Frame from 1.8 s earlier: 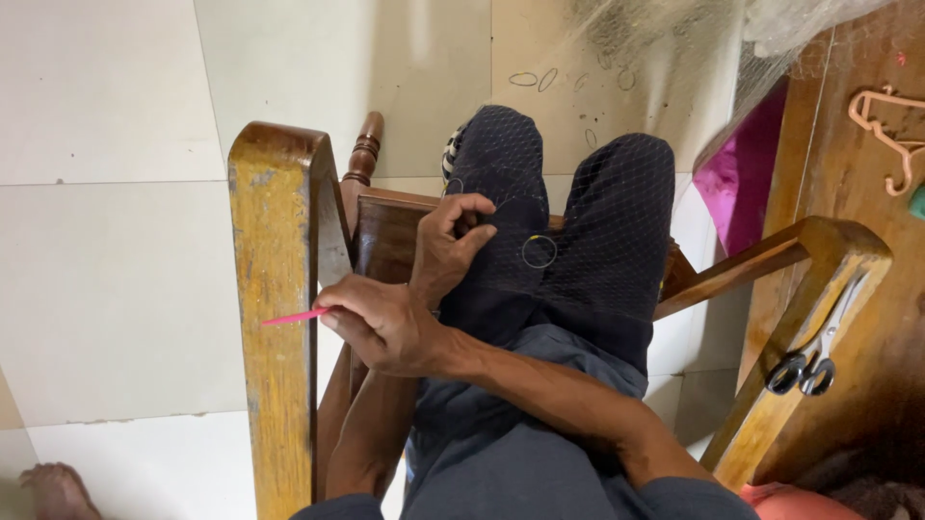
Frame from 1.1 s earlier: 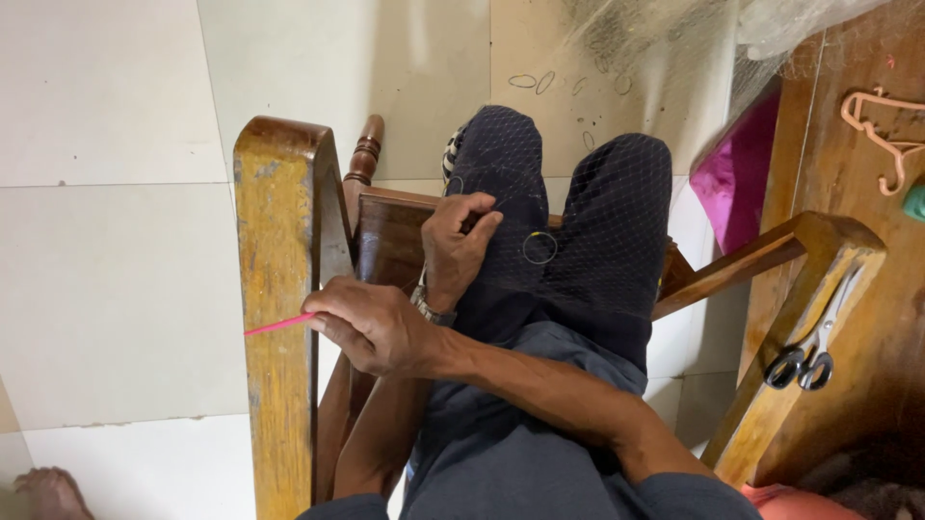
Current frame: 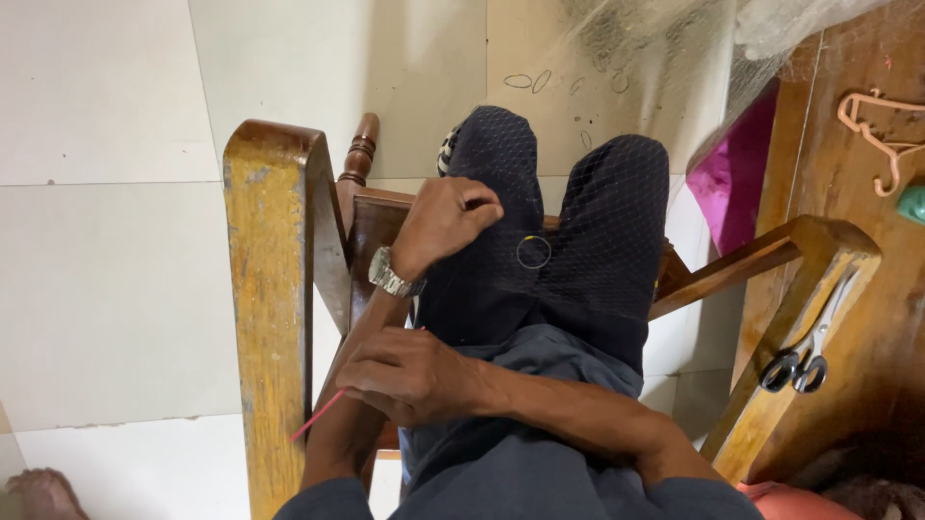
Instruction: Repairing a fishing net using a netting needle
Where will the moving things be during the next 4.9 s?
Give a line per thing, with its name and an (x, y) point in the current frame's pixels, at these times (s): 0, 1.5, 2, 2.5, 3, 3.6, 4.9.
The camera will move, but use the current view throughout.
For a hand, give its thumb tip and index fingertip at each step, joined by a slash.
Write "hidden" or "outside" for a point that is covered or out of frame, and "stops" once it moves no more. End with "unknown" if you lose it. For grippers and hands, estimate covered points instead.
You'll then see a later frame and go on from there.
pink netting needle: (335, 399) (369, 391) (545, 197) (541, 142) (505, 181) (503, 204) (408, 444)
translucent fishing net: (596, 173) (603, 172) (599, 154) (625, 150) (611, 148) (602, 163) (605, 171)
right hand: (350, 391)/(341, 385) (370, 387)/(358, 392) (563, 201)/(553, 201) (531, 152)/(526, 157) (500, 184)/(499, 177) (493, 216)/(495, 219) (438, 413)/(417, 420)

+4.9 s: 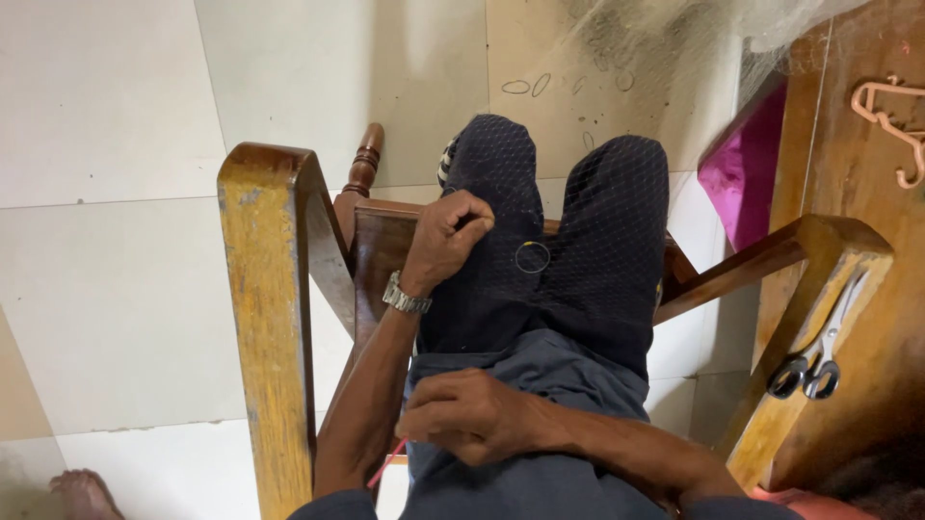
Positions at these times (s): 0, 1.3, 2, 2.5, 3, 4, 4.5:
pink netting needle: (393, 454) (532, 235) (501, 219) (476, 206) (467, 211) (714, 241) (719, 128)
translucent fishing net: (596, 176) (591, 174) (588, 176) (577, 174) (576, 175) (585, 179) (593, 172)
left hand: (488, 217)/(488, 223) (478, 204)/(481, 214) (463, 198)/(466, 205) (463, 202)/(468, 203) (467, 200)/(468, 206) (473, 215)/(472, 227) (491, 257)/(488, 237)
right hand: (423, 423)/(402, 430) (542, 244)/(537, 232) (515, 224)/(512, 218) (489, 212)/(487, 207) (473, 220)/(476, 213) (740, 252)/(707, 232) (727, 130)/(725, 128)

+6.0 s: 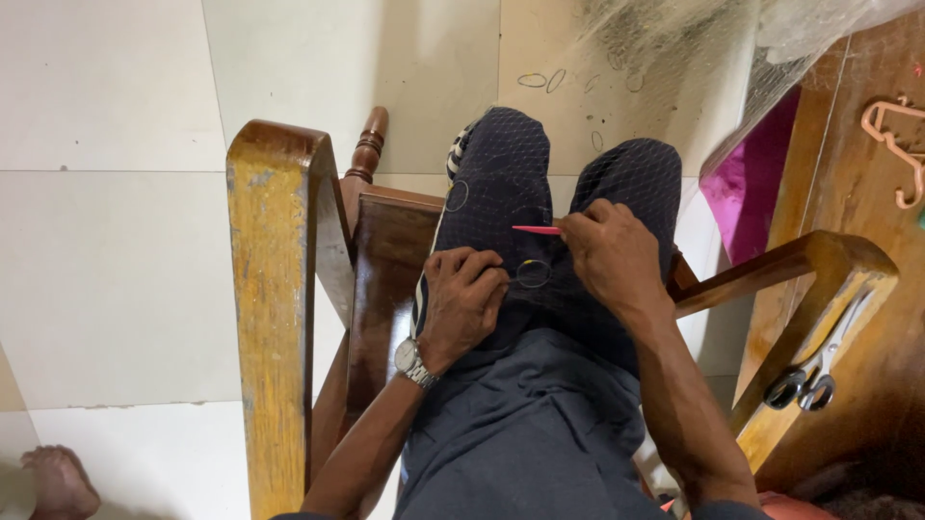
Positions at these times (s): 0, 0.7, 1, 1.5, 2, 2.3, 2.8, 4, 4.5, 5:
pink netting needle: (551, 230) (536, 233) (532, 233) (475, 226) (623, 227) (711, 215) (730, 234) (538, 293) (334, 360) (547, 223)
left hand: (507, 280)/(504, 283) (507, 282)/(508, 281) (507, 282)/(508, 283) (500, 284)/(495, 289) (508, 286)/(504, 285) (516, 286)/(505, 285) (502, 244)/(496, 245) (508, 235)/(504, 227) (504, 234)/(502, 231) (509, 229)/(510, 230)
right hand: (563, 229)/(564, 234) (545, 233)/(544, 231) (537, 237)/(542, 228) (486, 233)/(481, 220) (600, 230)/(600, 229) (699, 221)/(694, 221) (716, 244)/(713, 238) (516, 303)/(509, 297) (374, 349)/(353, 350) (576, 235)/(566, 224)

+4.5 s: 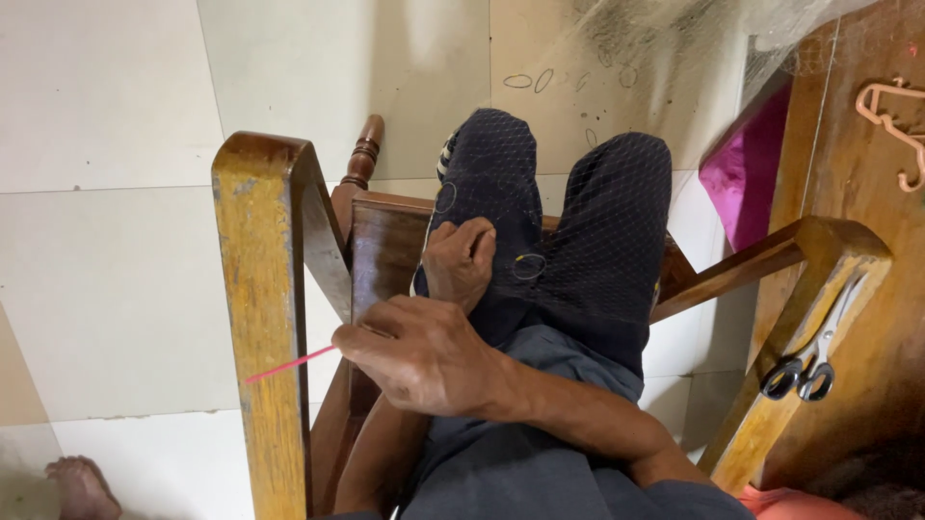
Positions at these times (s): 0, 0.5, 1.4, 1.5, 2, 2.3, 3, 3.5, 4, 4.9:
pink netting needle: (315, 354) (533, 218) (522, 226) (513, 222) (494, 210) (484, 200) (522, 117) (402, 330) (697, 130) (594, 48)
translucent fishing net: (597, 172) (586, 165) (591, 165) (592, 165) (583, 168) (583, 168) (545, 196) (595, 169) (584, 165) (560, 169)
left hand: (493, 231)/(491, 228) (496, 225)/(497, 226) (495, 221)/(498, 219) (497, 221)/(500, 219) (492, 218)/(493, 222) (493, 219)/(495, 222) (503, 225)/(500, 226) (500, 222)/(497, 218) (495, 255)/(492, 242) (498, 275)/(482, 280)
right hand: (354, 342)/(334, 343) (563, 229)/(551, 217) (543, 236)/(537, 225) (538, 236)/(527, 220) (512, 222)/(510, 211) (505, 217)/(501, 203) (511, 137)/(509, 139) (415, 317)/(403, 316) (673, 157)/(668, 151) (585, 73)/(575, 66)

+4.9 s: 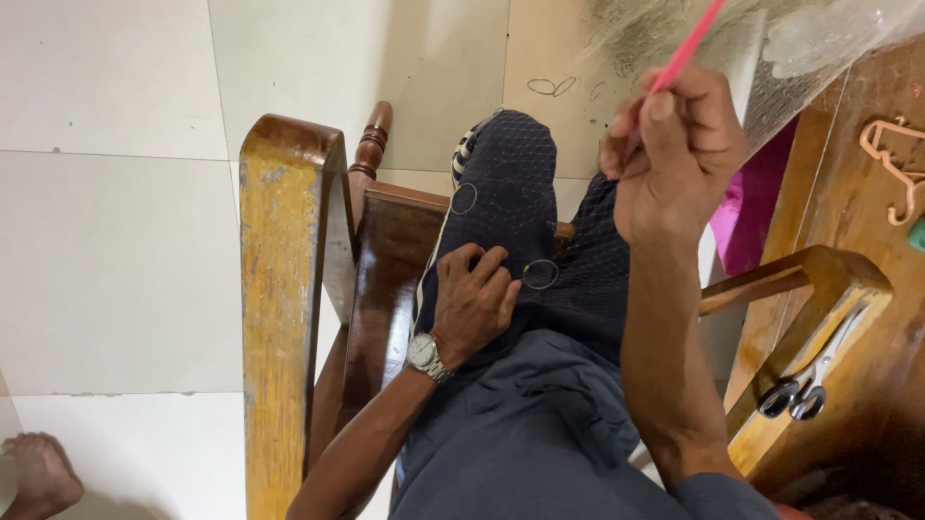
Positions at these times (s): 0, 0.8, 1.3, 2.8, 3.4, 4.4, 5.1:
pink netting needle: (671, 72) (324, 331) (334, 355) (523, 215) (482, 212) (576, 259) (683, 166)
translucent fishing net: (590, 181) (615, 181) (617, 180) (588, 177) (595, 178) (593, 182) (592, 190)
left hand: (517, 282)/(501, 286) (488, 246)/(495, 250) (500, 236)/(502, 232) (481, 191)/(486, 197) (494, 193)/(496, 197) (510, 231)/(507, 215) (518, 254)/(506, 262)
right hand: (659, 96)/(646, 87) (377, 322)/(344, 307) (379, 341)/(352, 334) (545, 225)/(544, 215) (497, 216)/(493, 212) (555, 252)/(560, 252) (672, 158)/(666, 173)

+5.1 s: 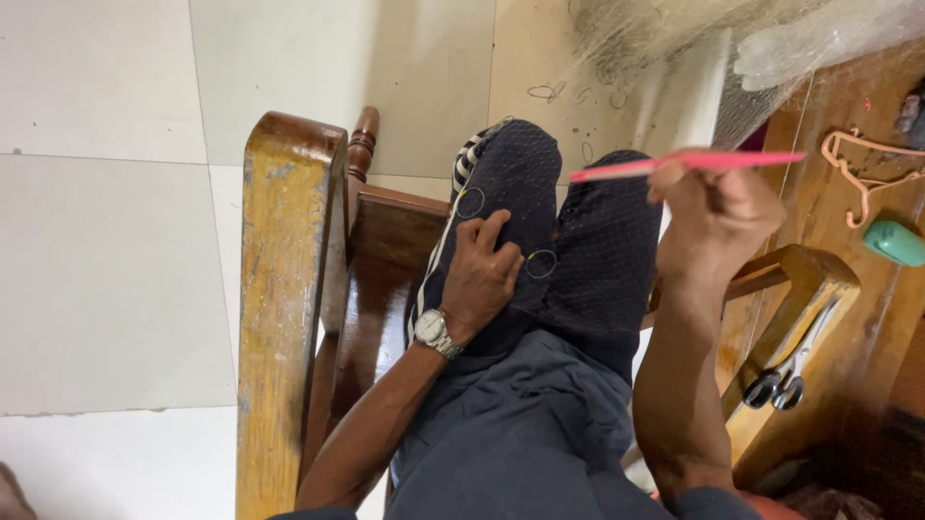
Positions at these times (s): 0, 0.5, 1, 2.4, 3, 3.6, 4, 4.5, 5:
pink netting needle: (687, 163) (756, 88) (720, 108) (648, 303) (642, 302) (644, 301) (642, 312) (670, 266) (606, 234)
translucent fishing net: (596, 188) (603, 178) (621, 180) (652, 191) (658, 197) (662, 195) (664, 191) (651, 188) (641, 195)
left hand: (518, 253)/(507, 261) (515, 249)/(504, 260) (527, 280)/(541, 268) (527, 229)/(527, 212) (511, 242)/(507, 224) (521, 212)/(524, 238) (555, 223)/(549, 240) (537, 233)/(541, 226) (523, 236)/(532, 231)
right hand: (675, 155)/(671, 169) (758, 81)/(744, 107) (708, 111)/(696, 96) (644, 312)/(636, 298) (638, 315)/(633, 303) (641, 315)/(635, 305) (638, 322)/(633, 307) (654, 282)/(652, 271) (627, 244)/(620, 236)

